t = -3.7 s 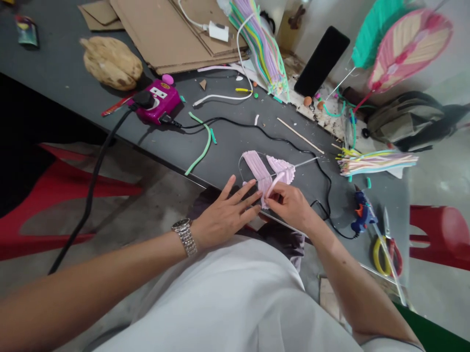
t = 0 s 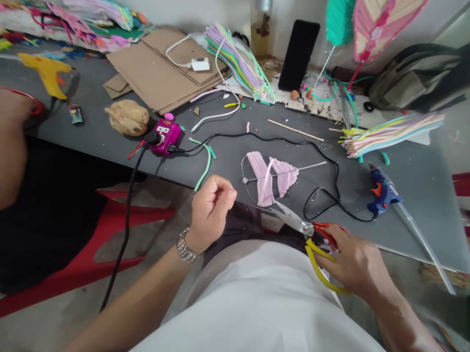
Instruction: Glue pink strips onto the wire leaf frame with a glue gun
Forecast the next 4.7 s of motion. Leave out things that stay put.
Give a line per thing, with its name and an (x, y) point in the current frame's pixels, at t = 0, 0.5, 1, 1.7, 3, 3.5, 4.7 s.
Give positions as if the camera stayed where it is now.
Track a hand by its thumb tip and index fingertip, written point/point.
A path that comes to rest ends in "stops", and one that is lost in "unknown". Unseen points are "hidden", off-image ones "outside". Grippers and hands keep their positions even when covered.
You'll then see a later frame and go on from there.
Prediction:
wire leaf frame with pink strips: (271, 176) (271, 176) (271, 176) (271, 176) (271, 176) (269, 178) (333, 194)
red and yellow scissors: (312, 235) (298, 225) (297, 225) (298, 222) (425, 202) (431, 209) (431, 209)
short pink strip: (268, 176) (266, 177) (262, 182) (260, 183) (238, 158) (214, 150) (289, 197)
left hand: (231, 187)/(228, 202) (254, 192)/(252, 186) (261, 191)/(258, 197) (260, 192)/(256, 199) (238, 177)/(238, 181) (203, 168)/(201, 173) (288, 222)/(281, 214)
right hand: (317, 246)/(318, 232) (299, 232)/(310, 229) (298, 231)/(309, 230) (308, 227)/(310, 227) (412, 192)/(416, 197) (309, 169)/(303, 175) (316, 241)/(312, 235)

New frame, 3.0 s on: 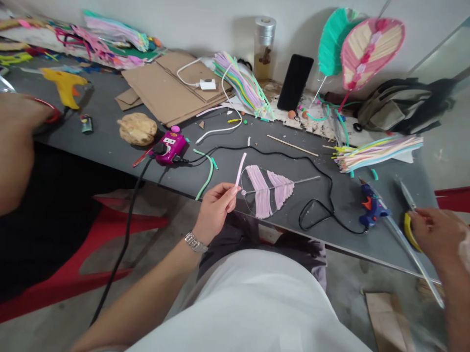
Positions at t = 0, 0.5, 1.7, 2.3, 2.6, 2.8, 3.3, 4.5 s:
wire leaf frame with pink strips: (269, 189) (267, 189) (326, 206) (333, 234) (305, 209) (303, 206) (298, 208) (302, 218)
red and yellow scissors: (412, 215) (419, 222) stops
short pink strip: (240, 171) (221, 165) (286, 208) (377, 317) (350, 262) (344, 262) (323, 261) (296, 226)
left hand: (239, 188)/(239, 191) (209, 180)/(206, 184) (285, 232)/(278, 224) (331, 293)/(317, 289) (306, 254)/(301, 256) (302, 252)/(300, 255) (293, 244)/(292, 248) (297, 234)/(291, 225)
right hand: (399, 206)/(403, 210) (304, 182)/(300, 188) (311, 251)/(307, 245) (311, 287)/(307, 282) (284, 281)/(286, 271) (280, 273)/(285, 273) (337, 277)/(326, 269) (301, 228)/(292, 225)

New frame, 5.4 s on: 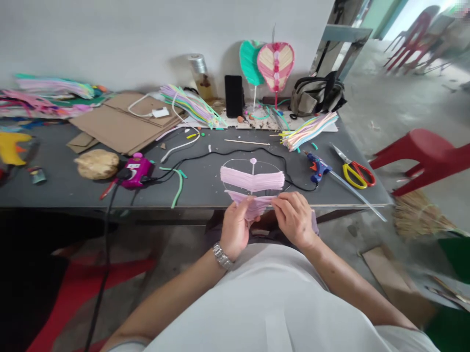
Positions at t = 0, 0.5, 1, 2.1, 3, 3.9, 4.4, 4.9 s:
wire leaf frame with pink strips: (252, 191) (256, 190) (262, 190) stops
short pink strip: (264, 198) (264, 199) (269, 199) (274, 202) (272, 202) (273, 202) (275, 202) (269, 199)
right hand: (276, 204)/(271, 205) (281, 204)/(271, 203) (285, 202)/(277, 204) (289, 204)/(285, 207) (289, 205)/(286, 211) (289, 205)/(287, 210) (292, 207)/(289, 206) (288, 204)/(284, 208)

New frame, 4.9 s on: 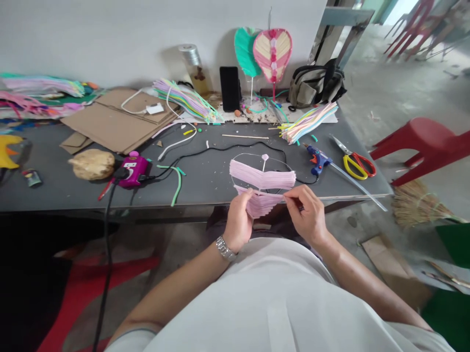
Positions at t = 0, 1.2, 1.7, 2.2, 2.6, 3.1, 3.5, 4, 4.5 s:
wire leaf frame with pink strips: (262, 188) (257, 185) (254, 185) (252, 185) (255, 187) (250, 187) (219, 172) (231, 177) (226, 174)
short pink strip: (270, 194) (258, 193) (257, 192) (256, 192) (291, 180) (268, 148) (256, 131) (253, 149) (253, 149)
left hand: (253, 188)/(257, 193) (256, 192)/(255, 199) (254, 192)/(255, 194) (254, 192)/(255, 198) (255, 191)/(255, 197) (251, 191)/(250, 194) (222, 174)/(223, 181) (225, 181)/(228, 188) (219, 177)/(223, 186)
right hand: (289, 198)/(285, 202) (263, 196)/(263, 201) (262, 194)/(256, 198) (259, 196)/(257, 202) (297, 182)/(292, 184) (276, 182)/(272, 189) (271, 137)/(270, 141) (295, 114)/(294, 119) unknown

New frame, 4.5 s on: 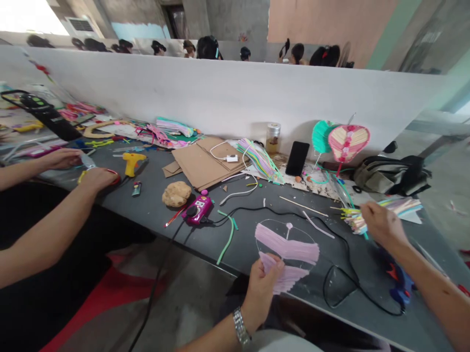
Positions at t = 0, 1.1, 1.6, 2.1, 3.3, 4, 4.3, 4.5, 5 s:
wire leaf frame with pink strips: (286, 256) (268, 238) (274, 242) (301, 271) (318, 291) (323, 299) (321, 293) (322, 291) (334, 295)
long pink strip: hidden (230, 160) (319, 223) (311, 289) (330, 305) (345, 318) (374, 298) (371, 292) (380, 279)
left hand: (281, 261)/(277, 266) (263, 246)/(267, 249) (279, 255)/(275, 249) (309, 292)/(302, 277) (303, 284)/(313, 295) (317, 296)/(312, 292) (315, 286)/(310, 285) (321, 290)/(310, 275) (328, 271)/(323, 255)

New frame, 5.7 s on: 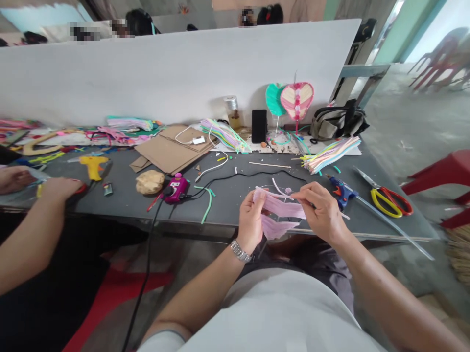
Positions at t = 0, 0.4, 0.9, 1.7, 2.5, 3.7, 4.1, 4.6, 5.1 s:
wire leaf frame with pink strips: (279, 213) (276, 214) (276, 218) (295, 233) (297, 230) (279, 228) (284, 230) (315, 222) (263, 208)
long pink strip: (291, 198) (287, 202) (288, 206) (303, 217) (301, 208) (283, 216) (289, 214) (327, 210) (261, 206)
left hand: (266, 192)/(269, 194) (260, 190)/(264, 193) (262, 193)/(263, 201) (281, 205)/(279, 213) (287, 206)/(275, 198) (267, 201)/(262, 200) (270, 203)/(265, 202) (287, 198)/(284, 193) (241, 208)/(239, 202)
right hand: (303, 198)/(290, 200) (297, 203)/(284, 205) (295, 211)/(284, 216) (300, 222)/(303, 222) (304, 225)/(303, 228) (285, 222)/(287, 226) (290, 223)/(292, 228) (338, 222)/(344, 236) (261, 224)/(261, 227)

